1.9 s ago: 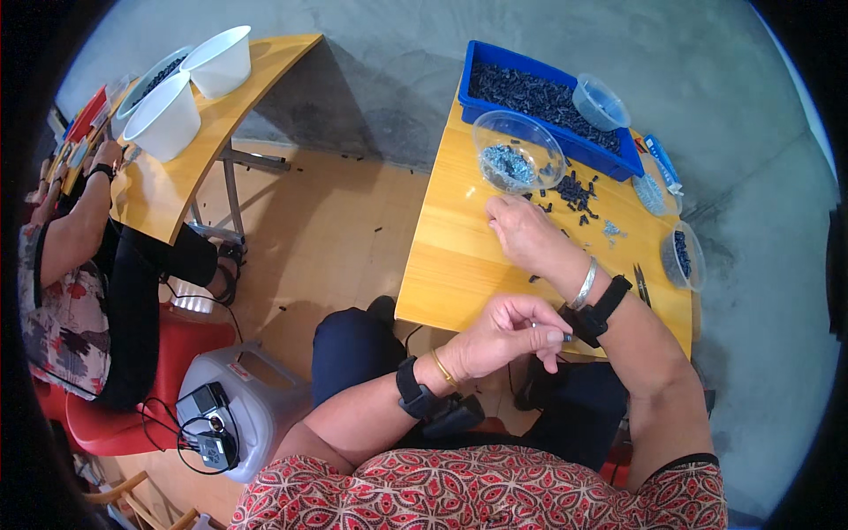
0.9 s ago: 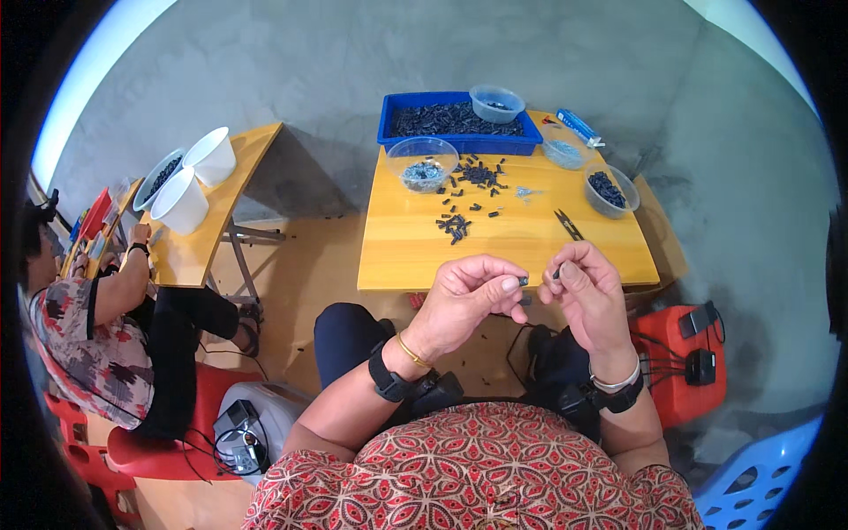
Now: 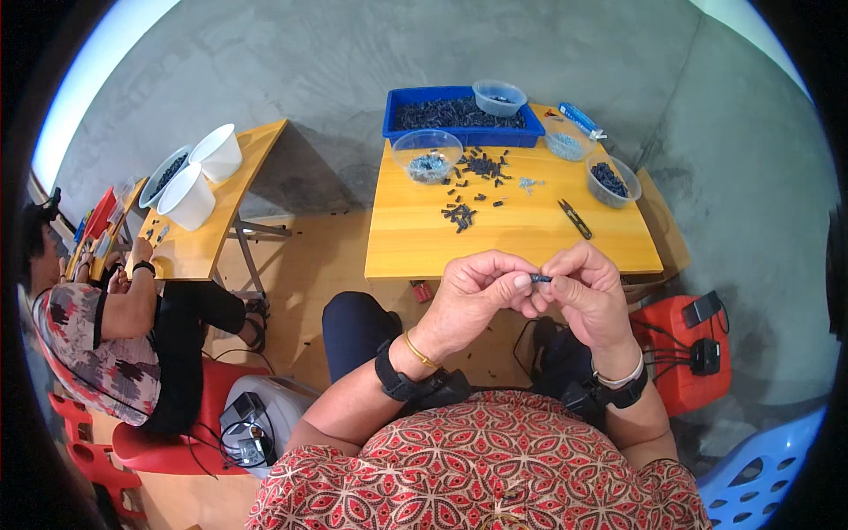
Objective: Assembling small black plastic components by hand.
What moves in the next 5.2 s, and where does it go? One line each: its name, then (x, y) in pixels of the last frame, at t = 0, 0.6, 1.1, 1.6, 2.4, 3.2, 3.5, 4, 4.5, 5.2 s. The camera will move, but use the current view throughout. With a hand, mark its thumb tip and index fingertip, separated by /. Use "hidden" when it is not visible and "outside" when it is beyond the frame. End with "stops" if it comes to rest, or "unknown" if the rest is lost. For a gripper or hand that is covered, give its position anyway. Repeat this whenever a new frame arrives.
short black plastic connector: (535, 277) (533, 278) (532, 274) (530, 283) (511, 261) (507, 255) (507, 260) hidden hidden (523, 242)
black plastic sleeve: (546, 278) (544, 281) (542, 278) (536, 286) (516, 261) (511, 254) hidden hidden hidden (532, 240)
left hand: (522, 277)/(535, 273) (520, 277)/(533, 275) (519, 273)/(530, 270) (522, 281)/(530, 283) (500, 257)/(507, 256) (507, 258)/(506, 256) (507, 262)/(504, 262) (505, 266)/(502, 269) (508, 262)/(504, 263) (513, 243)/(517, 244)
right hand: (556, 281)/(559, 275) (555, 280)/(557, 277) (556, 276)/(556, 274) (543, 287)/(549, 285) (515, 268)/(517, 263) (524, 257)/(519, 252) (520, 232)/(510, 228) (509, 234)/(509, 239) (516, 231)/(514, 235) (537, 242)/(537, 236)

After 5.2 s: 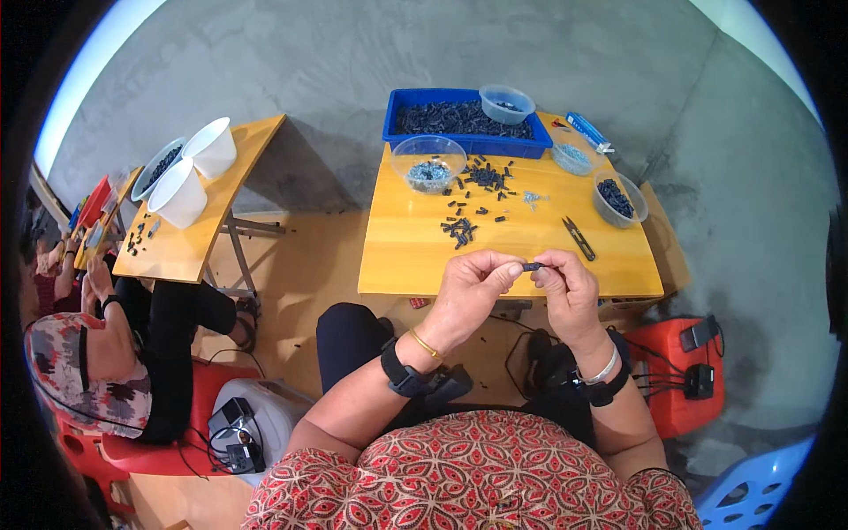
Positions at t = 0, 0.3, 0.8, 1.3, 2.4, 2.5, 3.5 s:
short black plastic connector: (500, 219) (500, 219) (500, 219) (500, 219) (506, 264) (505, 265) (518, 275)
tiny silver metal insert: hidden hidden hidden hidden (510, 212) (510, 214) (550, 277)
left hand: (517, 269)/(520, 270) (513, 276)/(518, 269) (516, 274)/(518, 268) (514, 270)/(518, 271) (496, 261)/(503, 261) (496, 261)/(503, 261) (508, 275)/(523, 265)
right hand: (541, 269)/(542, 262) (535, 271)/(533, 265) (532, 275)/(532, 262) (613, 174)/(615, 166) (518, 216)/(518, 212) (518, 213)/(518, 209) (557, 278)/(553, 273)

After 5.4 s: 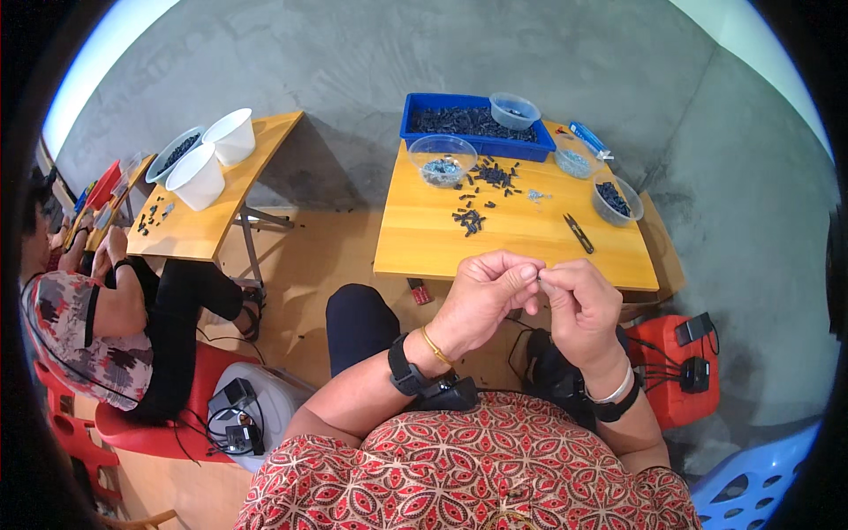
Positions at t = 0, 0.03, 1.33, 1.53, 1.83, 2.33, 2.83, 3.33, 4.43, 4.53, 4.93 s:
short black plastic connector: (538, 272) (537, 271) (514, 255) (506, 250) (497, 255) (498, 254) (509, 243) (529, 254) (523, 258) stops
black plastic sleeve: (492, 204) (492, 204) (492, 204) (492, 204) (492, 204) (508, 215) (534, 233) (541, 248) (528, 253) stops
left hand: (525, 270)/(539, 269) (525, 269)/(538, 269) (508, 255)/(512, 254) (500, 250)/(505, 247) (488, 253)/(496, 249) (489, 253)/(497, 249) (497, 242)/(508, 237) (516, 255)/(528, 247) (513, 254)/(523, 252) (511, 250)/(520, 249) (508, 251)/(515, 250)
right hand: (553, 278)/(552, 276) (551, 277)/(550, 275) (527, 255)/(529, 239) (538, 228)/(537, 228) (506, 208)/(506, 204) (503, 210)/(503, 208) (543, 235)/(540, 232) (557, 248)/(552, 243) (538, 253)/(538, 253) (535, 251)/(532, 249) (531, 261)/(529, 252)

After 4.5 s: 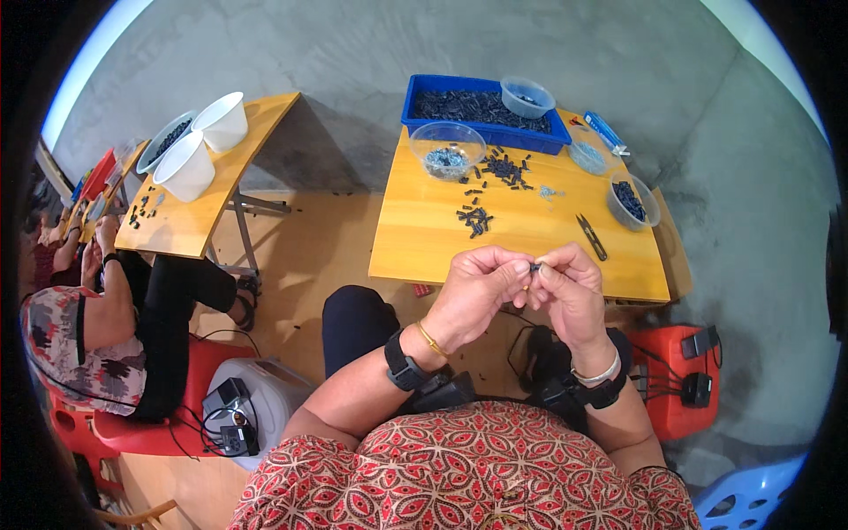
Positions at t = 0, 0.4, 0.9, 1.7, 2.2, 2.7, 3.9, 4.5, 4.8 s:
short black plastic connector: (533, 268) (530, 270) (531, 260) (528, 272) hidden hidden (556, 253) (553, 272) (558, 269)
black plastic sleeve: (538, 266) (535, 270) (530, 252) hidden hidden hidden (568, 260) (563, 276) (568, 271)
left hand: (521, 265)/(532, 264) (517, 265)/(525, 264) (521, 256)/(529, 249) (525, 273)/(523, 272) (519, 273)/(516, 276) (514, 278)/(514, 281) (547, 256)/(548, 265) (543, 272)/(547, 270) (544, 271)/(546, 269)
right hand: (548, 267)/(545, 265) (542, 276)/(541, 266) (532, 267)/(534, 264) (543, 241)/(538, 238) (532, 238)/(524, 236) (523, 244)/(521, 249) (571, 264)/(573, 258) (569, 275)/(570, 266) (569, 275)/(572, 263)

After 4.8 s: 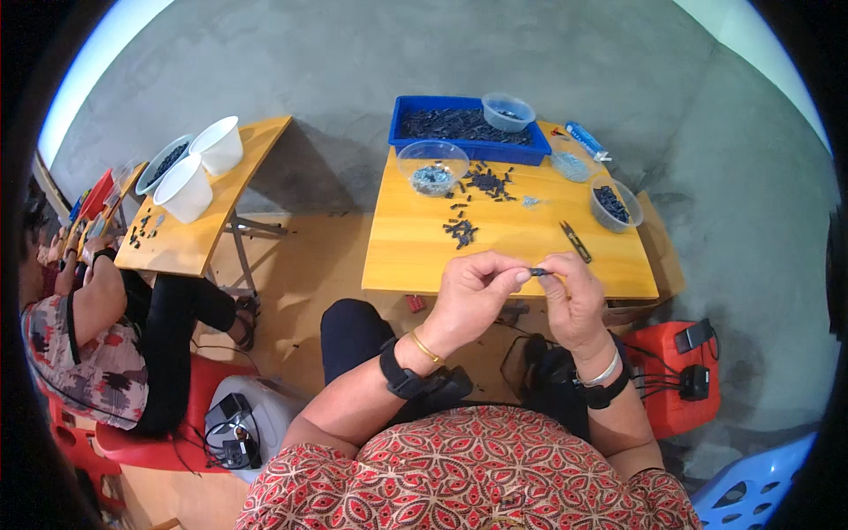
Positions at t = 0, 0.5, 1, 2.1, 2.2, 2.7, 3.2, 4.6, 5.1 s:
short black plastic connector: hidden hidden hidden hidden hidden (501, 246) (502, 260) (519, 281) (520, 293)
tiny silver metal insert: hidden hidden hidden hidden hidden hidden hidden (553, 280) (528, 302)
left hand: (521, 275)/(523, 273) (515, 277)/(519, 281) (505, 272)/(513, 272) (508, 274)/(516, 273) (507, 274)/(516, 273) (495, 257)/(505, 256) (495, 260)/(500, 261) (507, 281)/(520, 270) (513, 300)/(523, 284)
right hand: (544, 276)/(546, 264) (614, 217)/(614, 212) (537, 205)/(538, 203) (505, 200)/(500, 197) (504, 200)/(500, 197) (511, 242)/(508, 237) (510, 251)/(502, 242) (560, 279)/(558, 277) (541, 294)/(537, 293)

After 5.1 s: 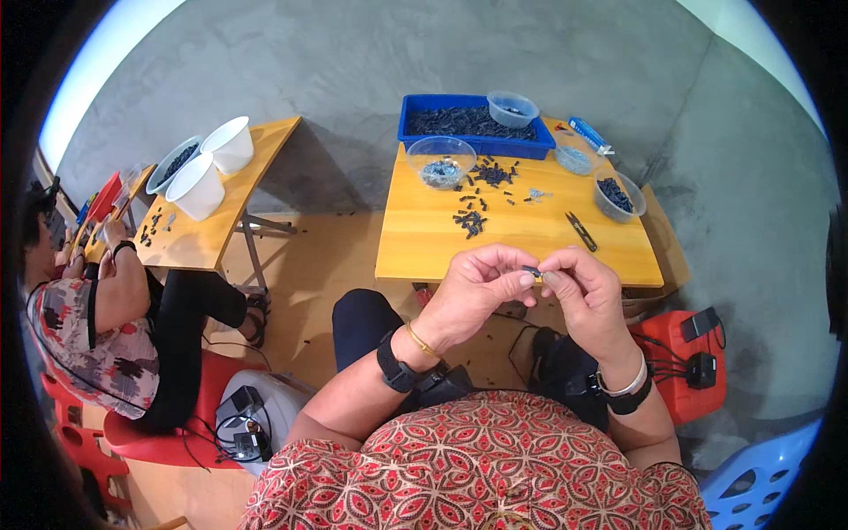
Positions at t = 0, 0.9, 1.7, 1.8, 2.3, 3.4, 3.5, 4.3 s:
short black plastic connector: (531, 270) (535, 275) (537, 282) (537, 283) (537, 287) (528, 275) (529, 276) (520, 269)
tiny silver metal insert: (539, 278) (548, 276) (541, 284) (540, 285) (540, 288) (535, 277) (535, 277) (523, 269)
left hand: (526, 277)/(534, 262) (530, 286)/(534, 270) (534, 292)/(534, 289) (531, 288)/(535, 286) (531, 289)/(533, 287) (520, 276)/(528, 274) (520, 276)/(528, 274) (512, 270)/(518, 268)
right hand: (552, 271)/(548, 269) (557, 269)/(556, 268) (550, 283)/(548, 283) (550, 282)/(548, 281) (552, 282)/(550, 282) (545, 273)/(543, 272) (545, 273)/(542, 272) (548, 267)/(541, 253)

